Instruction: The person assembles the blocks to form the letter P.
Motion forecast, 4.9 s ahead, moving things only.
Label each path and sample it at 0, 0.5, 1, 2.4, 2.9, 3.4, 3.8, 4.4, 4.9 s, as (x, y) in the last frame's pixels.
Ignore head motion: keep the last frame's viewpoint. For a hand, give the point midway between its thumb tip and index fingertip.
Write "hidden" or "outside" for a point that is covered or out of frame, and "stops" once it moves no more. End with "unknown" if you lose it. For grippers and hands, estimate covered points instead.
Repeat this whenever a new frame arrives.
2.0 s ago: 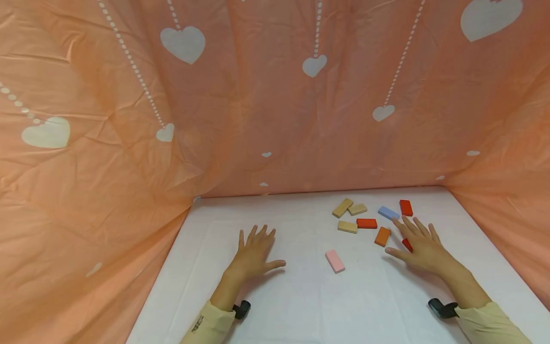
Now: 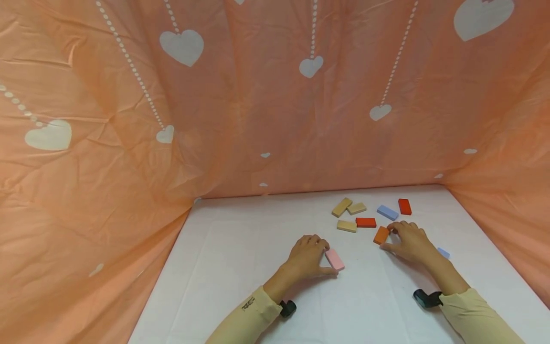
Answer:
long pink block: (335, 260) (334, 260) (333, 260) (315, 262) (316, 266) (315, 268) (317, 270) stops
orange block: (382, 235) (380, 238) (376, 242) (342, 267) (332, 281) (326, 289) (322, 296) stops
left hand: (329, 263) (329, 262) (328, 262) (311, 263) (311, 267) (309, 270) stops
right hand: (382, 240) (380, 243) (375, 246) (342, 270) (333, 284) (325, 292) (322, 298) stops

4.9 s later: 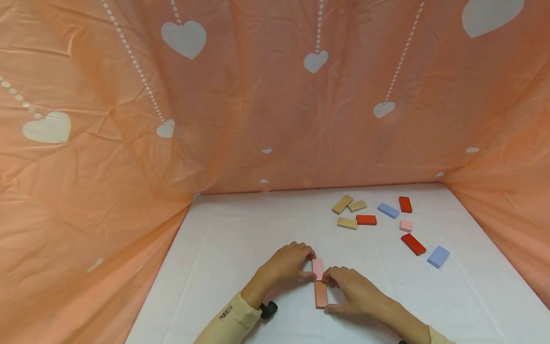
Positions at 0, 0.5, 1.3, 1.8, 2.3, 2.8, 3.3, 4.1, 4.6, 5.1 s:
plain wooden block: (347, 223) (347, 223) (347, 223) (347, 223) (347, 223) (346, 222) (345, 225) (341, 229) (337, 234) (327, 240)
left hand: (311, 270) (311, 271) (311, 274) (315, 280) stops
right hand: (320, 297) (319, 296) (325, 281) (336, 249) (344, 230) (341, 226) (341, 227) (340, 232) (336, 236) (327, 241)

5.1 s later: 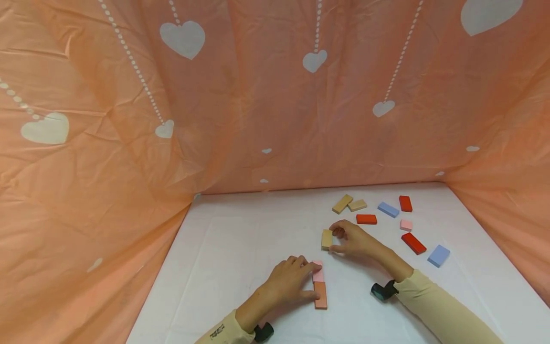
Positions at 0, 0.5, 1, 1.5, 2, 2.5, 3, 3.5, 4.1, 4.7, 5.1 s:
plain wooden block: (327, 240) (319, 247) (317, 251) stops
left hand: (317, 283) (317, 284) (315, 285) (316, 284) (316, 283) (314, 272) stops
right hand: (327, 241) (320, 248) (318, 253) (318, 253) (317, 253) (319, 249) (332, 239) (353, 225) (368, 223) (366, 224) (360, 223)

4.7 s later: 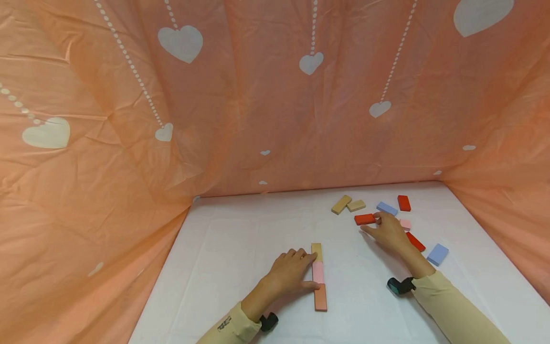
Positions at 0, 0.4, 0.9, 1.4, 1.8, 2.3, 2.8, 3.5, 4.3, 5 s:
red block: (365, 219) (360, 220) (359, 221) (358, 221) (348, 224) (335, 229) (323, 233) (316, 234) stops
right hand: (365, 224) (360, 223) (359, 225) (358, 225) (349, 226) (334, 231) (323, 235) (315, 234) stops

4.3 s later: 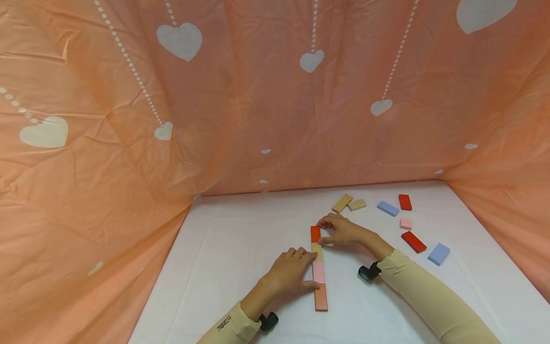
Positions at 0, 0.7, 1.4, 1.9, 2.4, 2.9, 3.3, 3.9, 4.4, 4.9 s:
long plain wooden block: (342, 203) (342, 203) (342, 203) (342, 203) (342, 203) (342, 203) (342, 202) (339, 202) (329, 204) (321, 210)
left hand: (315, 272) (315, 269) (314, 258) stops
right hand: (315, 236) (315, 234) (317, 230) (327, 216) (338, 204) (341, 204) (341, 204) (338, 204) (327, 204) (319, 211)

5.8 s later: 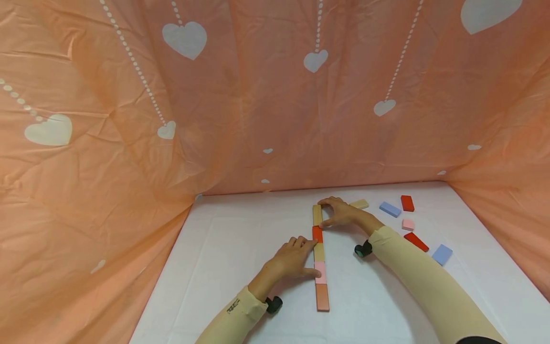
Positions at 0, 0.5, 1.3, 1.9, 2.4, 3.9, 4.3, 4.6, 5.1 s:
short plain wooden block: (360, 204) (360, 204) (360, 204) (360, 204) (360, 204) (357, 205) (356, 205) (352, 206) (342, 206)
right hand: (316, 215) (315, 215) (315, 215) (316, 212) (328, 207) (356, 204) (355, 206) (349, 206) (339, 207)

